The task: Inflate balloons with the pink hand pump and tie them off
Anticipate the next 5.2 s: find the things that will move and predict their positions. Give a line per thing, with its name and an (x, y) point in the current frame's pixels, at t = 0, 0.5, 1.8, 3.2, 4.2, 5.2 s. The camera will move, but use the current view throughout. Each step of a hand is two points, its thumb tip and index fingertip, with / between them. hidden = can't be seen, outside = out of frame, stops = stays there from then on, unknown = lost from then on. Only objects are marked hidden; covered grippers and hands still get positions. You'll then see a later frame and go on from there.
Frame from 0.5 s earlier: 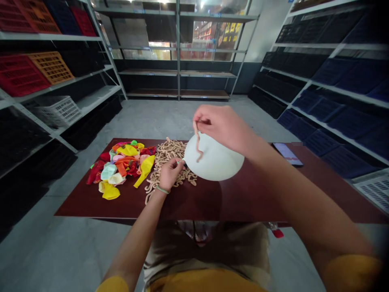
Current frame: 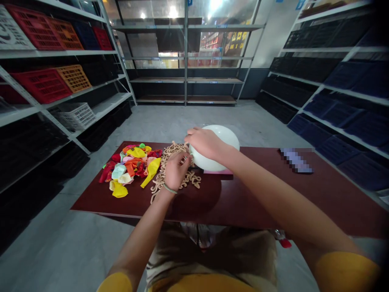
white balloon: (219, 146) (226, 146) (214, 122) (216, 137) (233, 164) (230, 167)
short tan cord: (188, 152) (191, 150) (197, 145) (218, 142) (217, 149) (210, 153)
left hand: (192, 157)/(191, 158) (194, 149)/(194, 154) (195, 140)/(192, 146) (210, 145)/(208, 138) (216, 152)/(214, 156) (210, 151)/(210, 163)
right hand: (193, 142)/(190, 146) (197, 144)/(197, 147) (199, 161)/(202, 154) (232, 140)/(229, 147) (230, 140)/(228, 145) (217, 149)/(214, 151)

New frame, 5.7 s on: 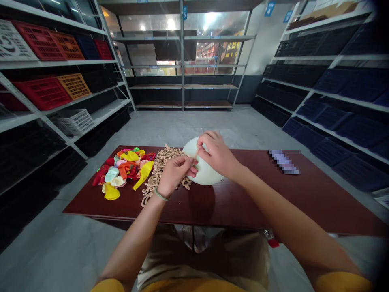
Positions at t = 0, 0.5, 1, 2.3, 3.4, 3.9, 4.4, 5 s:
white balloon: (204, 165) (195, 150) (191, 143) (187, 144) (185, 146) (205, 137) (215, 123) (179, 134)
short tan cord: (195, 158) (192, 158) (188, 156) (183, 164) (189, 165) (192, 154) (202, 143) hidden
left hand: (196, 158)/(196, 165) (191, 159)/(190, 159) (197, 163)/(193, 163) (184, 160)/(181, 162) (191, 164)/(191, 168) (190, 155)/(188, 156) (207, 151)/(204, 142) (167, 160)/(169, 157)
right hand: (201, 146)/(200, 148) (207, 162)/(205, 164) (196, 157)/(194, 159) (192, 158)/(193, 161) (205, 154)/(201, 155) (211, 156)/(220, 140) (220, 148)/(226, 137) (197, 160)/(196, 161)

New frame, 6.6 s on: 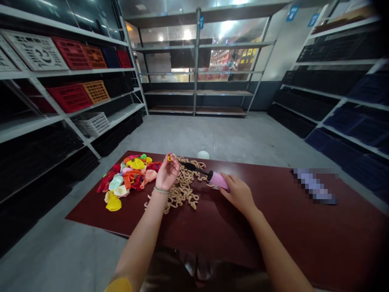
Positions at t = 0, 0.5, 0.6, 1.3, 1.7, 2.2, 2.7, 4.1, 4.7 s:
yellow balloon with cartoon print: (170, 159) (161, 163) (161, 163) (158, 166) (157, 168) (140, 161) (130, 154) (138, 154) (136, 158)
pink hand pump: (216, 179) (212, 182) (212, 183) (208, 184) (200, 186) (205, 186) (204, 187) stops
right hand: (221, 186)/(221, 174) (216, 190)/(214, 175) (216, 190)/(214, 175) (210, 192)/(211, 175) (204, 194)/(203, 179) (210, 193)/(212, 180) (209, 195)/(211, 182) (207, 197)/(209, 185) (207, 198)/(210, 186)

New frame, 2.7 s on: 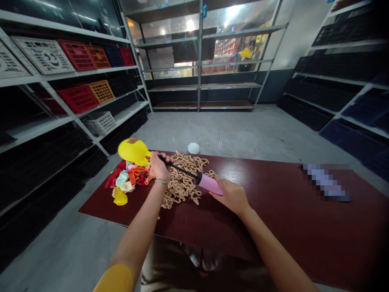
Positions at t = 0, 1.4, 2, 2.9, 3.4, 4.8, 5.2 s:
yellow balloon with cartoon print: (134, 152) (141, 151) (139, 156) (149, 150) (162, 154) (160, 152) (153, 153)
pink hand pump: (207, 183) (207, 185) (206, 185) (206, 183) (217, 208) (191, 194) (204, 198)
left hand: (156, 151)/(159, 154) (160, 154)/(162, 158) (159, 156)/(161, 161) (169, 153)/(171, 157) (179, 165)/(180, 170) (179, 163)/(179, 168) (172, 162)/(174, 168)
right hand: (212, 191)/(214, 178) (210, 193)/(212, 181) (210, 194)/(213, 182) (211, 191)/(214, 179) (228, 223)/(216, 203) (196, 211)/(190, 189) (211, 214)/(201, 193)

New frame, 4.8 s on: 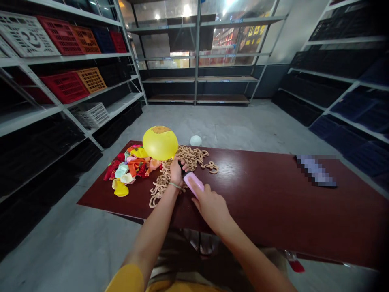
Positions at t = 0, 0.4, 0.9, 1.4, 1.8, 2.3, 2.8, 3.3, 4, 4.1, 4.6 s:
yellow balloon with cartoon print: (160, 143) (153, 144) (145, 144) (138, 151) (154, 150) (149, 149) (140, 147) (141, 140) (143, 146) (143, 149) (144, 146)
pink hand pump: (193, 183) (206, 187) (215, 164) (214, 164) (212, 166) (220, 165) (227, 164) stops
left hand: (179, 155)/(180, 160) (173, 153)/(175, 159) (164, 154)/(169, 157) (173, 151)/(178, 154) (183, 153)/(188, 155) (180, 150)/(184, 154) (176, 148)/(180, 152) (177, 148)/(182, 152) stops
right hand: (197, 200)/(192, 179) (212, 202)/(202, 182) (226, 169)/(222, 159) (227, 169)/(223, 159) (224, 172)/(223, 161) (229, 169)/(229, 161) (238, 168)/(237, 159) (236, 167)/(233, 158) (239, 167)/(236, 158) (235, 169)/(233, 160) (239, 167)/(236, 159)

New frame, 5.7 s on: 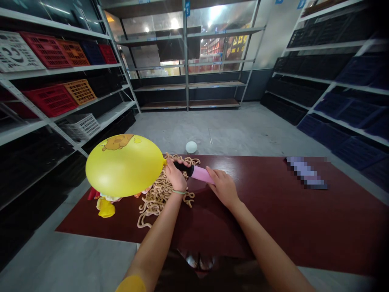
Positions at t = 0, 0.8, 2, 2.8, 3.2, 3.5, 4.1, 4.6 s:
yellow balloon with cartoon print: (125, 165) (122, 135) (162, 145) (211, 152) (215, 155) (221, 145) (204, 137) (186, 147)
pink hand pump: (200, 174) (197, 181) (200, 183) stops
left hand: (170, 158)/(175, 161) (156, 157)/(158, 165) (177, 168)/(177, 180) (197, 176)/(197, 179) (196, 181)/(189, 192) (188, 173)/(188, 180) (180, 178)/(178, 178) (176, 171)/(176, 173)
right hand: (210, 181)/(207, 168) (208, 185)/(204, 172) (209, 178)/(207, 164) (196, 175)/(187, 171) (196, 174)/(191, 171) (201, 169)/(187, 168) (191, 170)/(171, 171) (193, 199)/(189, 197)

